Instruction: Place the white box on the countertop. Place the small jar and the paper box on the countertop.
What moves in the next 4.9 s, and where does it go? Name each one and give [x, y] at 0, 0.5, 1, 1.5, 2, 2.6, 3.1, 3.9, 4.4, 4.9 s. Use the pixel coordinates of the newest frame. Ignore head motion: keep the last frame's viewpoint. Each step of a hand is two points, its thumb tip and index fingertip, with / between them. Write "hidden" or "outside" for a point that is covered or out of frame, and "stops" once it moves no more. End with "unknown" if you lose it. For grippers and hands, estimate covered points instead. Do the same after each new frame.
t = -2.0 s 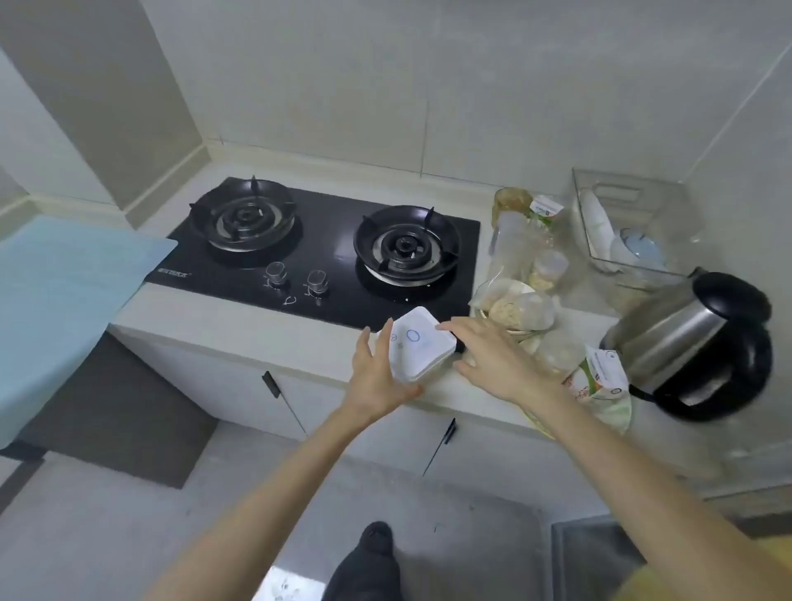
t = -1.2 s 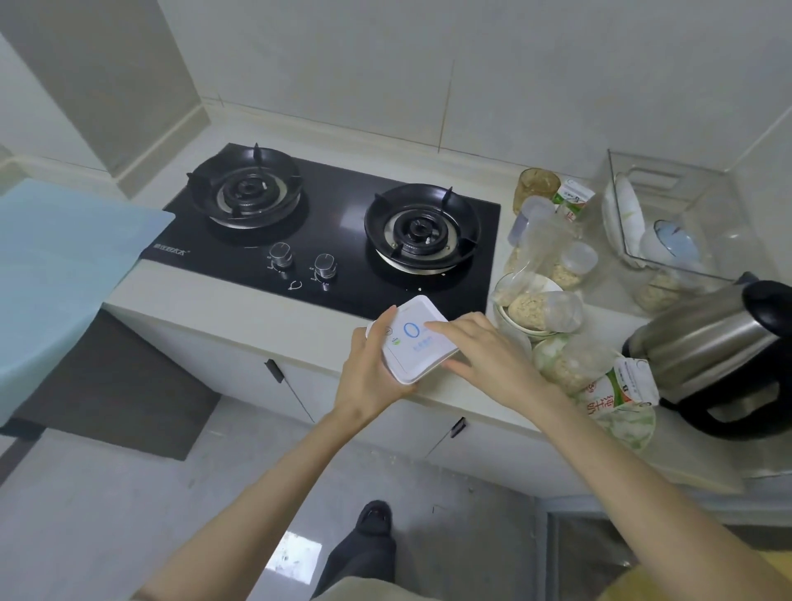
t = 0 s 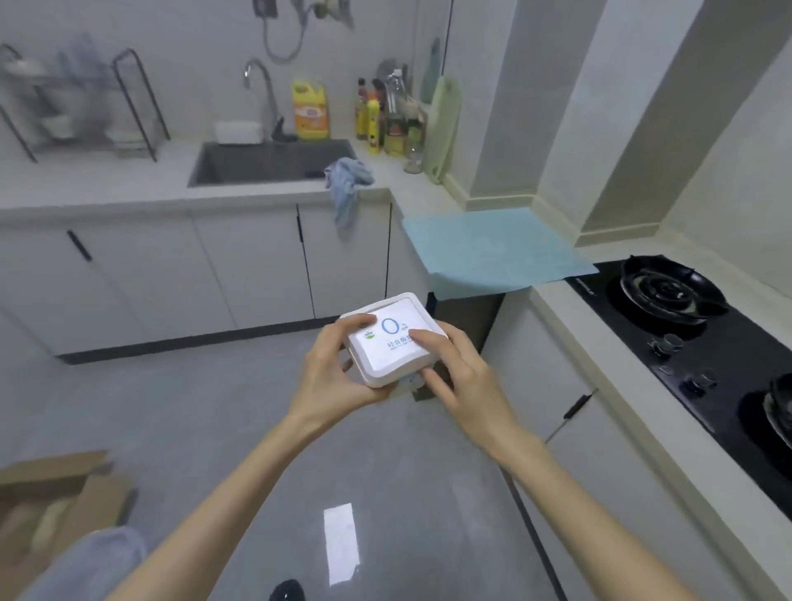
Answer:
white lidded box: [395, 340] [147, 257] [80, 209] [23, 166] outside outside outside outside outside hidden
left hand: [393, 385]/[375, 319] [144, 290]/[128, 244] [89, 229]/[60, 200] [36, 185]/[1, 158] outside outside outside outside [4, 129]/[7, 120] [167, 134]/[179, 125]
right hand: [426, 369]/[415, 331] [189, 277]/[168, 250] [115, 221]/[97, 203] [55, 175]/[34, 159] [6, 162]/outside outside outside outside [44, 134]/[36, 120] [184, 151]/[189, 135]

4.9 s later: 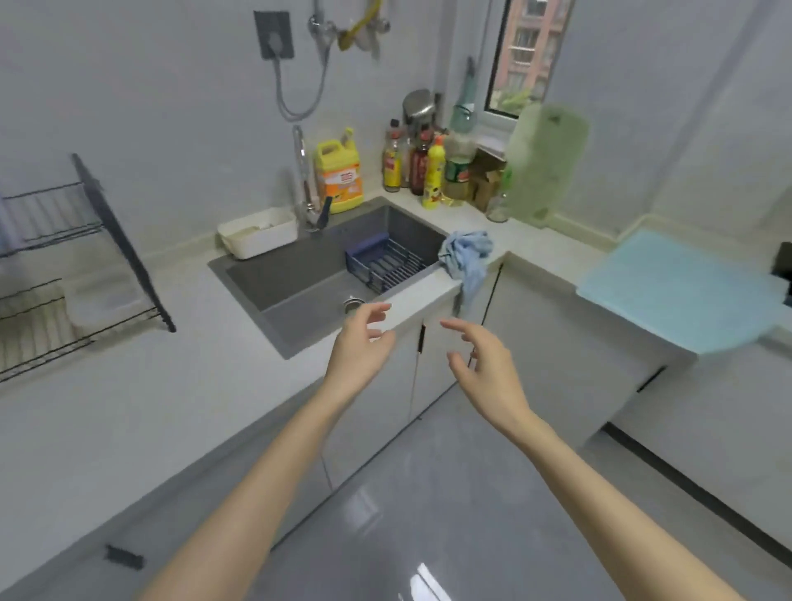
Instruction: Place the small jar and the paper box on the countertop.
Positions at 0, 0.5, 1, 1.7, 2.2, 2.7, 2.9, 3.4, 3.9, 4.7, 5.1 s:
left hand: [387, 332]/[389, 304] [767, 351]/[769, 323] outside outside outside outside outside outside outside outside outside
right hand: [453, 354]/[441, 322] outside outside outside outside outside outside outside outside outside outside

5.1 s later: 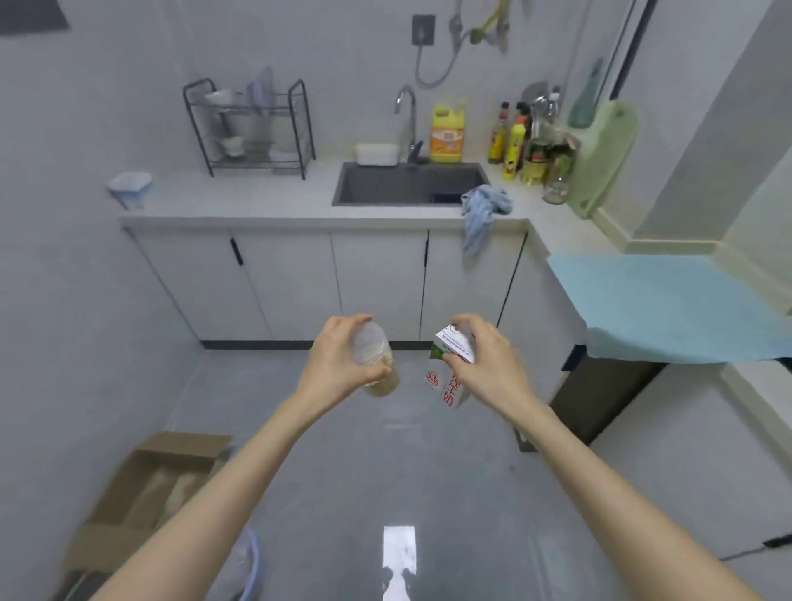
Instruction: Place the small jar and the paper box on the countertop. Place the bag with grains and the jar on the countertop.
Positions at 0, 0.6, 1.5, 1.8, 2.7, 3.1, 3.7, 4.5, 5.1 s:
small clear jar of grains: [374, 358] [238, 260] [157, 178] [151, 161] [169, 146] [172, 156] [158, 137] [144, 112] hidden
small white, green and red paper carton: [450, 364] [296, 245] [194, 165] [186, 155] [185, 145] [180, 146] [168, 128] [157, 113] hidden
left hand: [390, 369]/[373, 315] [254, 262]/[228, 234] [170, 183]/[150, 163] [164, 166]/[149, 149] [178, 156]/[169, 144] [178, 166]/[170, 154] [162, 146]/[157, 137] [220, 133]/[225, 123] [356, 156]/[369, 146]
right hand: [448, 353]/[451, 322] [295, 245]/[293, 225] [199, 170]/[196, 158] [192, 160]/[192, 150] [192, 155]/[191, 149] [190, 156]/[187, 150] [182, 142]/[181, 136] [249, 139]/[254, 131] [383, 173]/[397, 161]

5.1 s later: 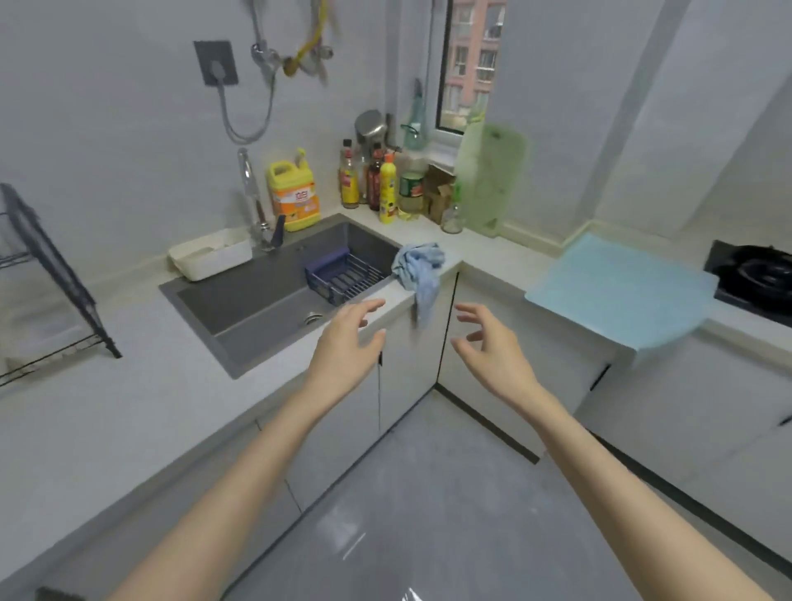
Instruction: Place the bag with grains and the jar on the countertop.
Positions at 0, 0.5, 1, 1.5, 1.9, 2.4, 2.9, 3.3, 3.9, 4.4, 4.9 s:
left hand: [382, 329]/[384, 299] [686, 318]/[695, 292] outside outside outside outside outside outside outside outside outside
right hand: [455, 335]/[456, 303] [763, 354]/[771, 327] outside outside outside outside outside outside outside outside outside

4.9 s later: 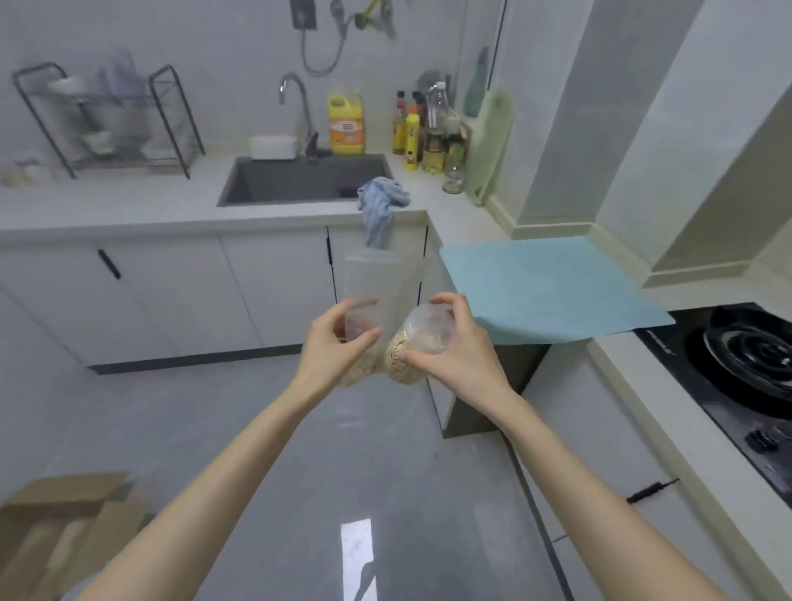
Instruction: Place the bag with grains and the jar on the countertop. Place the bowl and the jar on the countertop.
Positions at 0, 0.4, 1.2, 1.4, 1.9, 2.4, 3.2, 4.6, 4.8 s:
clear plastic bag with grains: [376, 310] [185, 271] [42, 179] [21, 172] outside outside outside outside outside
small clear jar of grains: [420, 341] [228, 287] [90, 183] [71, 177] [26, 154] [19, 146] [21, 173] [1, 148] [1, 148]
left hand: [382, 331]/[380, 304] [187, 286]/[179, 261] [44, 186]/[34, 168] [23, 177]/[12, 160] outside outside outside [53, 137]/[58, 126] [114, 142]/[124, 132]
right hand: [399, 353]/[429, 301] [205, 302]/[227, 252] [70, 187]/[79, 157] [53, 180]/[60, 152] [8, 155]/[15, 132] [3, 148]/[10, 130] [9, 170]/[14, 160] [93, 146]/[100, 134] [147, 151]/[157, 139]

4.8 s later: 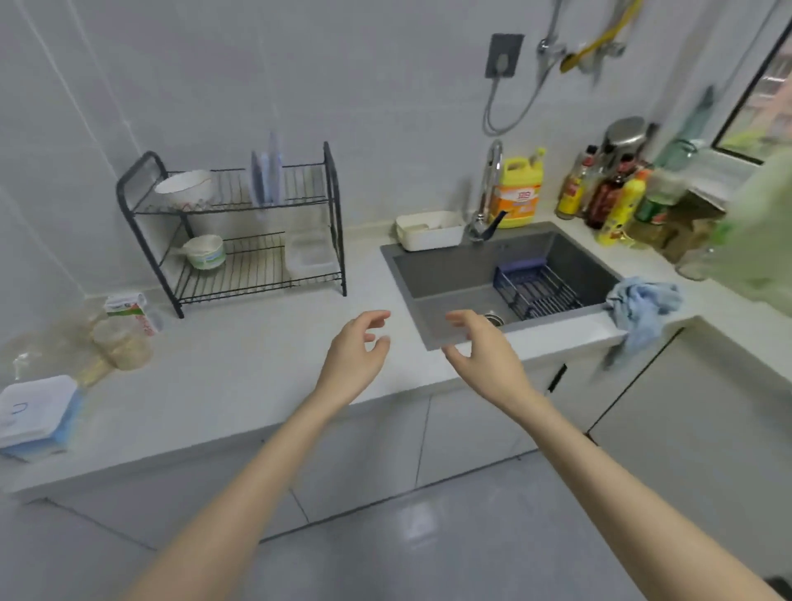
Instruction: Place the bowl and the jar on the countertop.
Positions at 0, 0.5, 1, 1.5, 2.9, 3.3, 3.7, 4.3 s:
left hand: [384, 336]/[390, 312] outside outside outside unknown
right hand: [446, 345]/[449, 316] outside outside outside unknown

